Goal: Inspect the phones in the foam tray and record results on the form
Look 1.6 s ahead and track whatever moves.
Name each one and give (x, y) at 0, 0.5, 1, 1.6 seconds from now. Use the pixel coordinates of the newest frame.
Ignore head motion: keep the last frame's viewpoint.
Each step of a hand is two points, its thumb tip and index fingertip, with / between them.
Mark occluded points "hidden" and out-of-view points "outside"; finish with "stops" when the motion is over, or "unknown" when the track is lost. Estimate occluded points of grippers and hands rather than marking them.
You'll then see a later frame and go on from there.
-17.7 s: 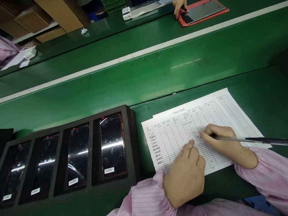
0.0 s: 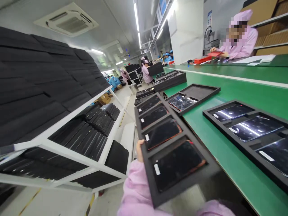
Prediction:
black foam tray of red-edged phones: hidden hidden (160, 130) (174, 133)

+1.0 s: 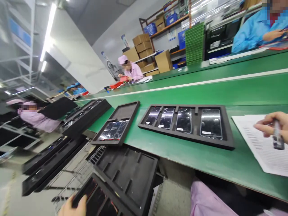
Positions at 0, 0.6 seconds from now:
clear ballpoint pen: (277, 132) outside
black foam tray of red-edged phones: (97, 201) (115, 186)
left hand: (82, 191)/(79, 199) (211, 119)/(205, 120)
right hand: (257, 125)/(261, 121) (284, 139)/(280, 141)

